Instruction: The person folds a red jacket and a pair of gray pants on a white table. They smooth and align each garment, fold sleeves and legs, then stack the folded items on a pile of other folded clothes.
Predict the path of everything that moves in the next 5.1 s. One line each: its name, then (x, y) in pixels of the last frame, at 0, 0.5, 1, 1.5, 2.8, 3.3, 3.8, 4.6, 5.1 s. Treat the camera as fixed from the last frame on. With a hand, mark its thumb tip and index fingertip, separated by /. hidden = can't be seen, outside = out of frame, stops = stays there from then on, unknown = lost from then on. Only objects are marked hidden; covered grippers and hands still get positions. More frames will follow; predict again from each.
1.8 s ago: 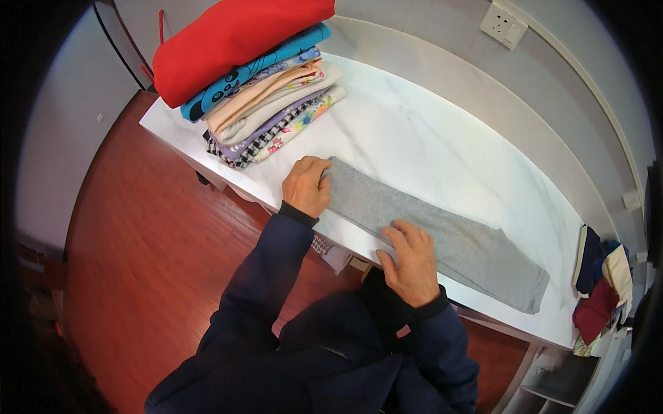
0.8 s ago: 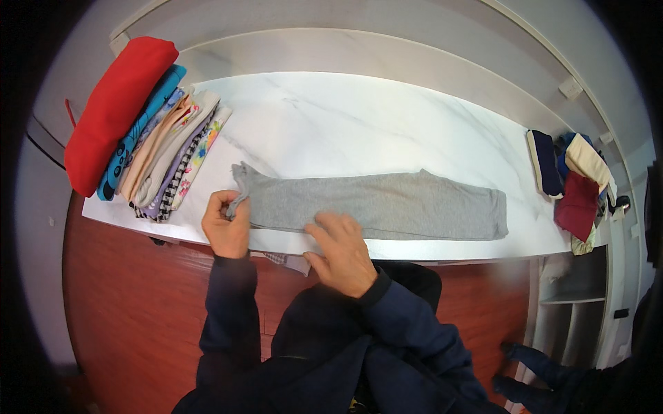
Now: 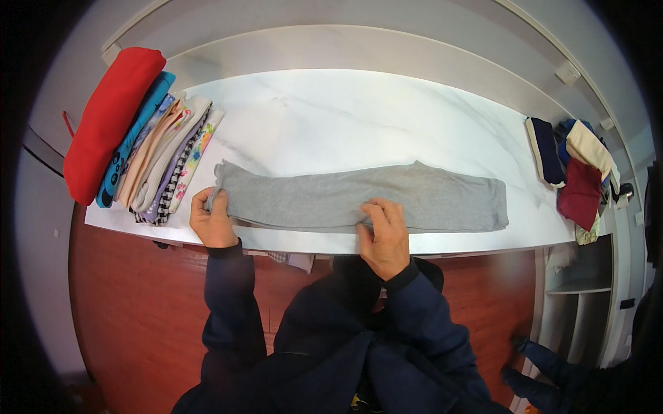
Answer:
gray pants: (365, 198) (360, 198) (397, 196) (439, 202) (412, 198) (409, 195) (411, 191) (413, 197) (408, 197)
left hand: (222, 191)/(216, 189) (225, 195)/(219, 193) (207, 181)/(203, 177) (326, 193)/(328, 181) (358, 232)/(362, 223) (345, 228)/(342, 196) (344, 230)/(340, 202) (397, 219)/(404, 195) (396, 219)/(403, 196)
right hand: (366, 226)/(364, 211) (365, 224)/(364, 219) (347, 230)/(350, 224) (352, 204)/(357, 192) (368, 208)/(367, 197) (400, 198)/(397, 187) (404, 197)/(413, 184) (475, 212)/(485, 202) (490, 221)/(502, 215)

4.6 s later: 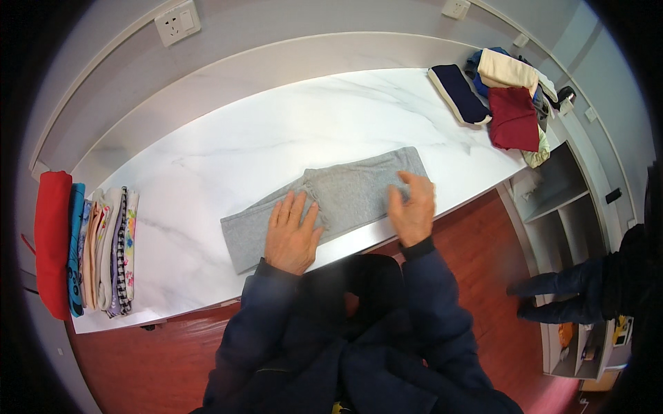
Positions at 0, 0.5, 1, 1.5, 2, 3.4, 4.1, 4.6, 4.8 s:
gray pants: (326, 202) (327, 201) (323, 204) (317, 204) (324, 196) (333, 198) (329, 204) (322, 203) (302, 208)
left hand: (317, 229)/(314, 204) (317, 230)/(313, 205) (300, 244)/(296, 222) (294, 248)/(288, 230) (291, 250)/(285, 230) (317, 240)/(317, 219) (327, 237)/(331, 220) (334, 236)/(335, 217) (321, 235)/(313, 216)
right hand: (394, 189)/(401, 175) (419, 190)/(430, 178) (324, 213)/(331, 200) (319, 206)/(324, 203) (312, 208)/(315, 199) (417, 189)/(425, 182) (424, 190)/(431, 183) (395, 171)/(398, 163) (341, 185)/(344, 175)

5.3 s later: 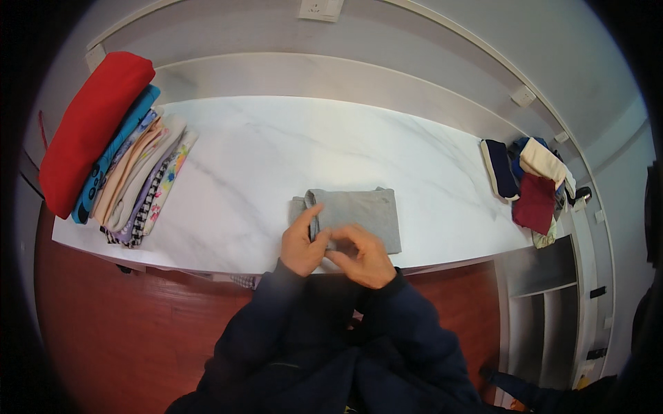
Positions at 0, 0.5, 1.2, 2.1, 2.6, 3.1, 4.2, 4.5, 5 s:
gray pants: (350, 217) (340, 220) (333, 219) (347, 251) (352, 257) (328, 261) (208, 244) (200, 255) hidden
left hand: (322, 229)/(320, 205) (304, 233)/(305, 207) (309, 230)/(308, 208) (292, 274)/(319, 241) (300, 273)/(305, 248) (276, 273)/(276, 253) (182, 275)/(175, 251) (182, 288)/(178, 268) unknown
right hand: (333, 251)/(336, 236) (375, 231)/(377, 222) (349, 229)/(361, 202) (391, 274)/(378, 244) (398, 261)/(390, 248) (375, 238)/(361, 234) (259, 207)/(261, 208) (253, 218)/(251, 219) (138, 13)/(123, 10)

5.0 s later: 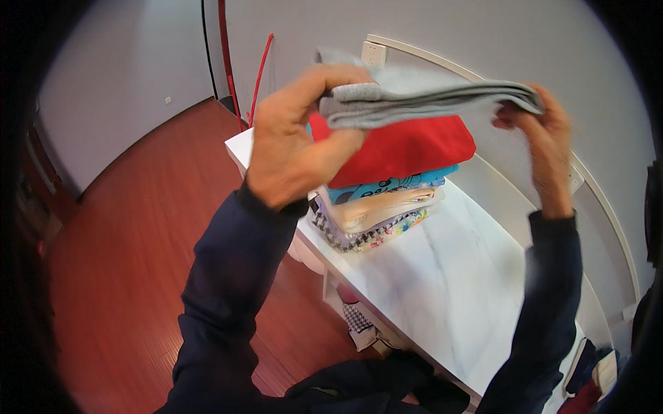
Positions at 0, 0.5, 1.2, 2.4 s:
gray pants: (427, 95) (391, 121) (391, 121) hidden
left hand: (348, 139)/(359, 104) (359, 175)/(360, 141) (428, 334)/(432, 331) (492, 393)/(496, 392)
right hand: (509, 121)/(500, 102) (454, 164)/(455, 136) (438, 322)/(438, 318) (570, 379)/(566, 385)

